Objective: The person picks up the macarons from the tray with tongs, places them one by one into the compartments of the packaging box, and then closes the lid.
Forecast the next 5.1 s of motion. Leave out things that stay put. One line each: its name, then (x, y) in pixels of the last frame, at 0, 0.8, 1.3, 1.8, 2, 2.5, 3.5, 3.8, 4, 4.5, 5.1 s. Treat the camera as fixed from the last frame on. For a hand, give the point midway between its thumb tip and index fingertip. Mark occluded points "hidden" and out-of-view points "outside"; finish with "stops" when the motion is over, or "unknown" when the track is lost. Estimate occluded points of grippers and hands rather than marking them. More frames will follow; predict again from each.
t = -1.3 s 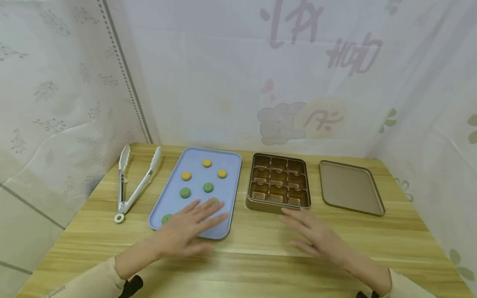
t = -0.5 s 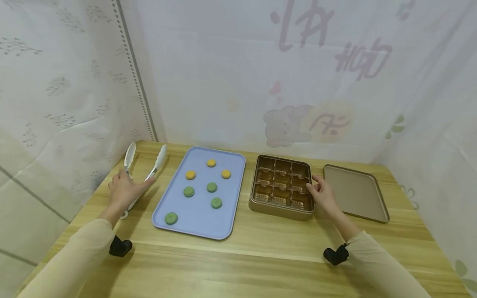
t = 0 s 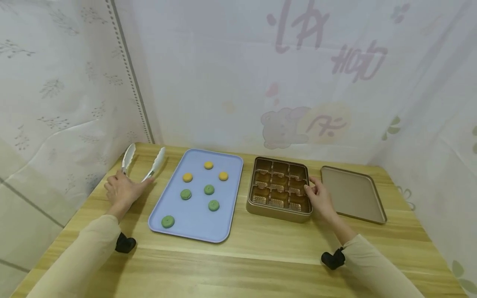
white kitchen tongs: (137, 178) (128, 199) (113, 234) (114, 234) (116, 232) (118, 229) (187, 196) (217, 194) (224, 195) (230, 192) (230, 192)
green macaron: (168, 222) (168, 222) (168, 222) (168, 222) (169, 219) (170, 218) (229, 183) (256, 185) (262, 187) (263, 190) (264, 192)
left hand: (129, 177) (119, 201) (116, 232) (119, 235) (121, 232) (124, 231) (187, 198) (217, 194) (224, 196) (230, 194) (230, 194)

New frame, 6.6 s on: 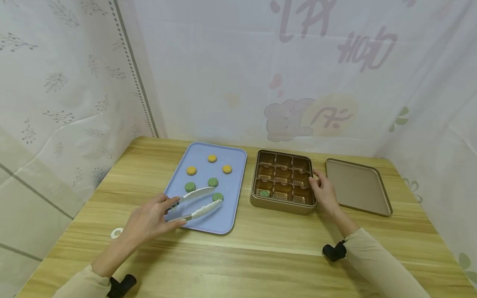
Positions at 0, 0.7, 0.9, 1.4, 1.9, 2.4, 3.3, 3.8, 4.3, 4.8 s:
white kitchen tongs: (176, 213) (179, 213) (179, 212) (187, 205) (230, 193) (250, 191) (251, 192) (229, 195) (190, 200) (161, 205)
green macaron: (218, 197) (218, 197) (218, 197) (227, 187) (269, 182) (286, 187) (282, 192) stops
left hand: (175, 212) (179, 212) (179, 211) (188, 204) (229, 194) (250, 194) (251, 193) (228, 197) (188, 200) (160, 203)

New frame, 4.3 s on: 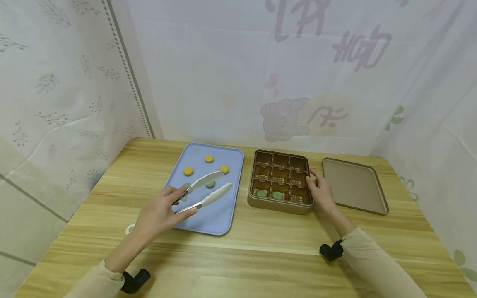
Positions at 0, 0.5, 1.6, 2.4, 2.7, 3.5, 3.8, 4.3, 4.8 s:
white kitchen tongs: (186, 201) (157, 207) (151, 208) (151, 207) (149, 209) (149, 207) (159, 197) (204, 178) (233, 176)
green macaron: (186, 187) (186, 187) (186, 187) (184, 188) (185, 189) (185, 185) (197, 177) (238, 163) (264, 166)
left hand: (185, 201) (156, 205) (150, 205) (149, 204) (148, 205) (148, 204) (159, 196) (202, 178) (231, 177)

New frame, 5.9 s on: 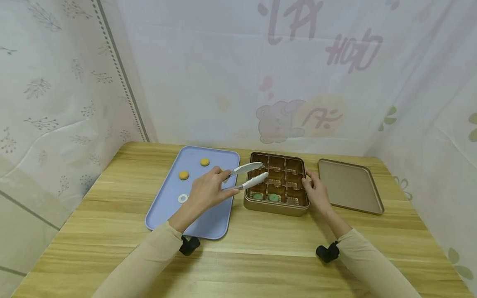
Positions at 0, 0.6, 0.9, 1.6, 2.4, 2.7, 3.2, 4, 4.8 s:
white kitchen tongs: (230, 181) (189, 194) (174, 201) (172, 203) (173, 202) (179, 195) (211, 182) (247, 182) (242, 182)
green macaron: (206, 186) (206, 186) (206, 186) (206, 185) (206, 182) (215, 176) (244, 167) (278, 173) (276, 182)
left hand: (228, 185) (188, 194) (171, 199) (170, 203) (171, 201) (178, 194) (211, 182) (247, 182) (239, 183)

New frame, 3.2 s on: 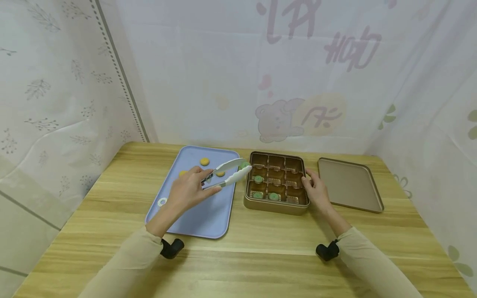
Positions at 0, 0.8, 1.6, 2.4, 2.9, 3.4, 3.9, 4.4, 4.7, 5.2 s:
white kitchen tongs: (211, 181) (247, 181) (242, 182) (164, 195) (156, 195) stops
green macaron: (244, 166) (278, 172) (276, 181) stops
left hand: (210, 182) (247, 181) (239, 182) (161, 192) (153, 193) stops

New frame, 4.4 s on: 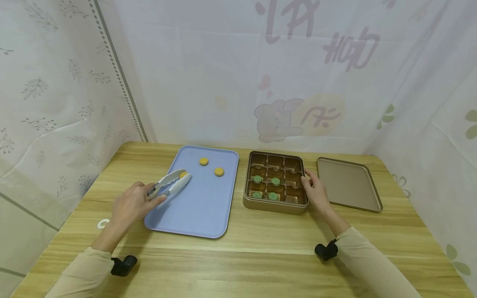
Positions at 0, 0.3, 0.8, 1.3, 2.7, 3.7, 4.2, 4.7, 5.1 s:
white kitchen tongs: (154, 194) (154, 193) (153, 194) (159, 187) (236, 168) (192, 182) (187, 186) stops
yellow macaron: (183, 175) (183, 175) (183, 176) (192, 167) (262, 157) (258, 165) stops
left hand: (151, 192) (150, 192) (150, 193) (159, 185) (234, 168) (190, 179) (184, 185) stops

